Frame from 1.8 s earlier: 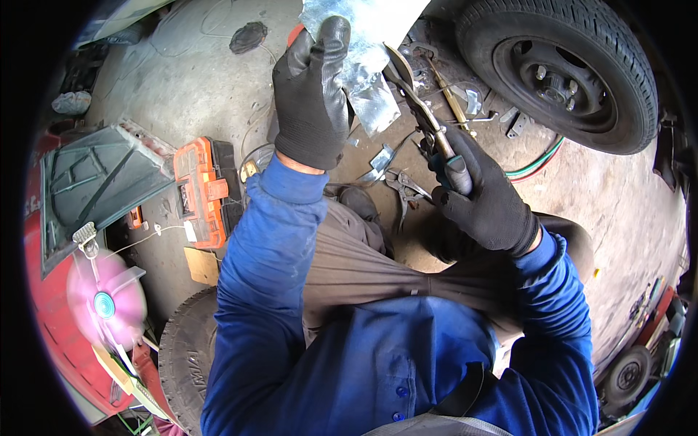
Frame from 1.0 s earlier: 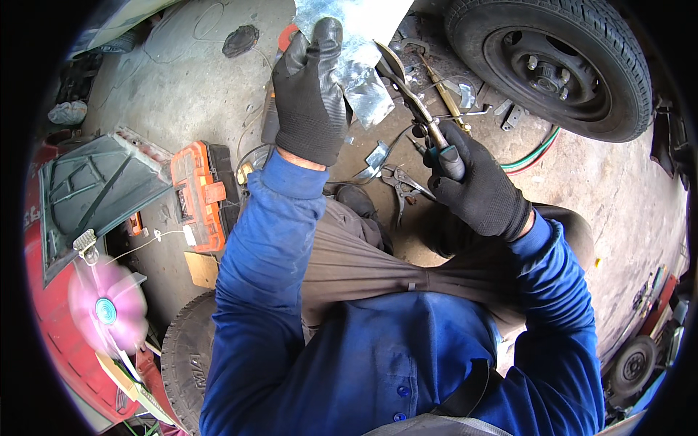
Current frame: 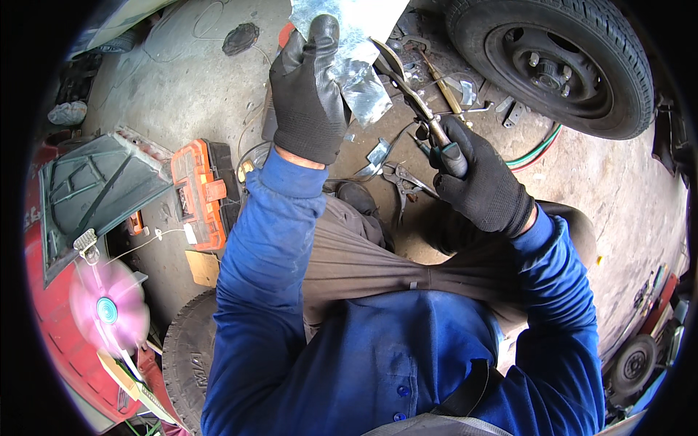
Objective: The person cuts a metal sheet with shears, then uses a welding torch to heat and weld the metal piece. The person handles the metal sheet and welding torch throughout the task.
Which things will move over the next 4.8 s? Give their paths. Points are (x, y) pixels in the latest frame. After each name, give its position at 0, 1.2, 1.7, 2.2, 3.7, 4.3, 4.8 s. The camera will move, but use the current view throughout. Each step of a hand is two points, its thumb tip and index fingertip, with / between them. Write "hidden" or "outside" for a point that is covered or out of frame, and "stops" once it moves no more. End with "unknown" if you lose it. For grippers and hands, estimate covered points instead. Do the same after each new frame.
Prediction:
large tapered metal sheet: (353, 20) (237, 15) (239, 13) (252, 9) (248, 22) (246, 22) (258, 24)
small crumpled metal piece: (368, 99) (376, 7) (386, 4) (392, 8) (379, 19) (374, 21) (384, 31)
metal shears: (425, 114) (400, 109) (397, 98) (393, 97) (384, 110) (379, 109) (384, 105)
left hand: (337, 50)/(334, 27) (261, 26)/(293, 17) (270, 27)/(319, 21) (321, 36)/(308, 25) (319, 43)/(306, 24) (299, 40)/(301, 25) (326, 57)/(304, 31)
right hand: (438, 179)/(432, 135) (417, 187)/(404, 143) (412, 180)/(405, 142) (411, 182)/(404, 137) (398, 180)/(394, 136) (402, 180)/(392, 144) (404, 178)/(392, 140)

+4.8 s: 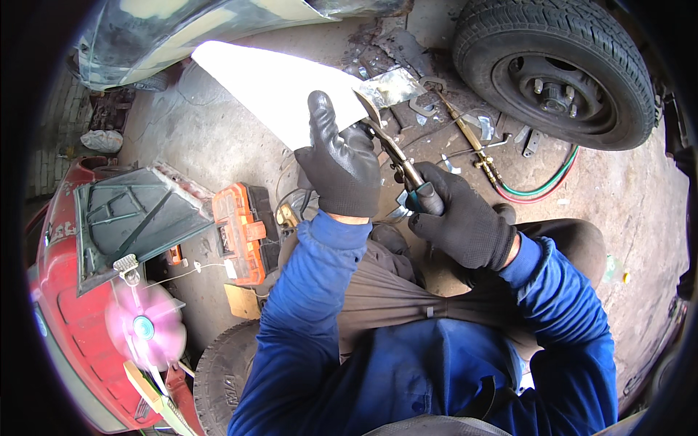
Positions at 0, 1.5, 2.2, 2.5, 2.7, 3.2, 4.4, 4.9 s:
large tapered metal sheet: (284, 89) (290, 91) (293, 92) (298, 91) (300, 93) (297, 95) (323, 79) (305, 90)
small crumpled metal piece: (393, 87) (393, 90) (397, 88) (399, 90) (401, 92) (400, 95) (381, 121) (388, 117)
metal shears: (399, 157) (399, 147) (401, 145) (404, 143) (405, 143) (405, 144) (447, 191) (447, 191)
left hand: (346, 116)/(324, 94) (350, 124)/(331, 100) (350, 133)/(325, 90) (360, 134)/(327, 96) (349, 120)/(330, 97) (343, 122)/(325, 100) (337, 96)/(349, 84) (328, 100)/(327, 89)
right hand: (420, 221)/(409, 188) (411, 211)/(405, 186) (411, 204)/(407, 178) (416, 207)/(410, 182) (419, 207)/(417, 185) (422, 208)/(418, 186) (395, 142)/(400, 107) (413, 113)/(398, 120)

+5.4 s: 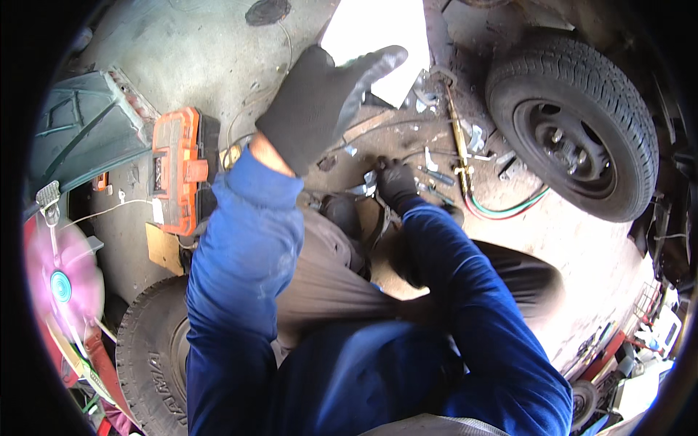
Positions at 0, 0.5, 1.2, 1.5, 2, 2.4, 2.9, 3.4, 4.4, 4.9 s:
large tapered metal sheet: (380, 31) (369, 26) (365, 28) (362, 21) (390, 72) (388, 72) (380, 76) (389, 66) (390, 1) (410, 19)
small crumpled metal piece: (429, 139) (417, 158) stops
small flat metal strip: (370, 179) (370, 179) (370, 179) (370, 179) (370, 179) (370, 179) hidden hidden (493, 136) (512, 148)
left hand: (378, 77)/(389, 56) (360, 78)/(373, 61) (367, 75)/(379, 55) (369, 70)/(376, 48) (344, 78)/(388, 34) (346, 63)/(369, 39) (352, 63)/(376, 36) (343, 75)/(377, 35) (403, 81)/(431, 29) (408, 109)/(432, 70)
right hand: (379, 177)/(378, 166) (375, 186)/(377, 185) (376, 198)/(379, 193) (379, 201)/(380, 189) (386, 198)/(395, 184) (395, 189)/(399, 182) (357, 202)/(360, 195) (404, 196)/(412, 202) (454, 140)/(476, 141) (479, 160)/(502, 118)

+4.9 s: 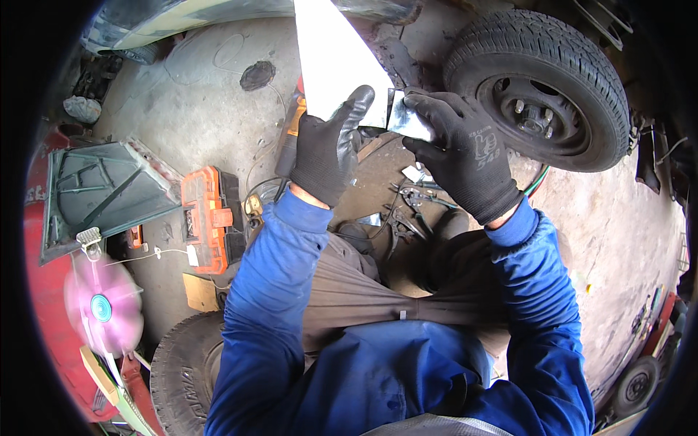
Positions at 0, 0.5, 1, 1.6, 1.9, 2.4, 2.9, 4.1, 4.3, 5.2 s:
large tapered metal sheet: (336, 60) (344, 66) (351, 70) (350, 72) (371, 81) (389, 90) (397, 82) (264, 131) (240, 138) (156, 229)
small flat metal strip: (408, 116) (417, 121) (421, 124) (415, 125) (418, 144) (427, 169) (424, 159) (222, 228) (221, 217) (201, 262)
left hand: (360, 125)/(364, 90) (368, 124)/(383, 96) (370, 126)/(387, 101) (366, 124)/(385, 108) (379, 132)/(398, 116) (388, 146)/(397, 130) (389, 126)/(395, 124) (218, 166)/(211, 173) (208, 181)/(210, 190) (183, 250)/(189, 247)
right hand: (416, 143)/(414, 102) (421, 143)/(417, 100) (424, 128)/(418, 102) (420, 125)/(418, 102) (421, 127)/(418, 104) (421, 134)/(417, 131) (421, 118)/(420, 123) (351, 99)/(335, 102) (333, 143)/(327, 130) (291, 141)/(314, 131)

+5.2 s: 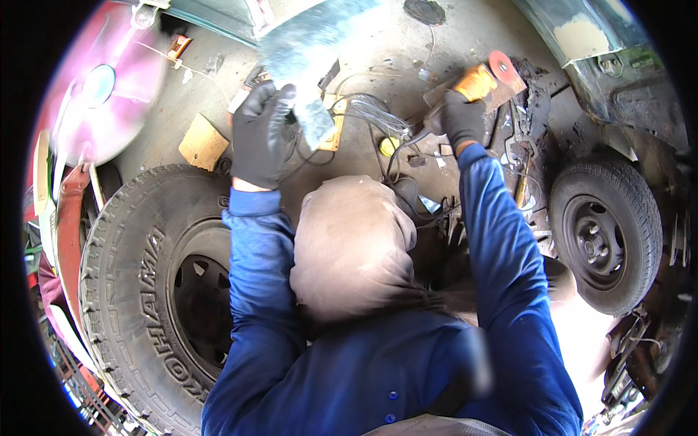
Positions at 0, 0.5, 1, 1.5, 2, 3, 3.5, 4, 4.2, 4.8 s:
large tapered metal sheet: (311, 38) (313, 16) (443, 70) (480, 97) stops
small flat metal strip: (314, 122) (292, 113) (393, 115) (439, 105) (441, 98) stops
orange angle grinder: (476, 85) (371, 126) (378, 132) (372, 134) stops
brass welding torch with hoses: (522, 187) (522, 187) (522, 187) (522, 187) (518, 200) (565, 219) (555, 244) (560, 223) (577, 226) (586, 208)
left hand: (291, 89)/(295, 91) (264, 84)/(273, 93) (380, 89)/(379, 91) (443, 94)/(435, 85) (408, 66)/(406, 56) (296, 164)/(296, 164) (323, 119)/(326, 113) (505, 59)/(503, 71) (550, 78)/(532, 76) (517, 112)/(512, 101)
right hand: (446, 93)/(463, 103) (349, 149)/(374, 138) (349, 156)/(373, 147) (452, 212)/(449, 209) (504, 232)/(513, 243) (564, 251)/(559, 255) (559, 274)/(564, 274) (557, 256)/(555, 250) (566, 262)/(567, 256) (552, 242)/(551, 237)

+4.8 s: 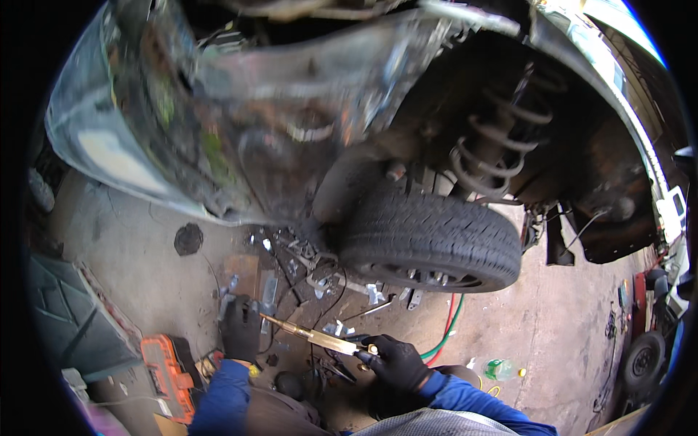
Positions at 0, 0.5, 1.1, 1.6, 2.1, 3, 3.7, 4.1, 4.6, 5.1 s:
brass welding torch with hoses: (329, 341) (350, 380) (511, 413) outside (586, 429) hidden hidden hidden (432, 412) (371, 346)
left hand: (253, 309)/(247, 303) (267, 346)/(263, 343) (396, 347)/(370, 309) outside outside unknown
right hand: (361, 357)/(366, 346) (382, 383)/(392, 373) (498, 419)/(496, 415) outside (587, 431)/(592, 433) unknown

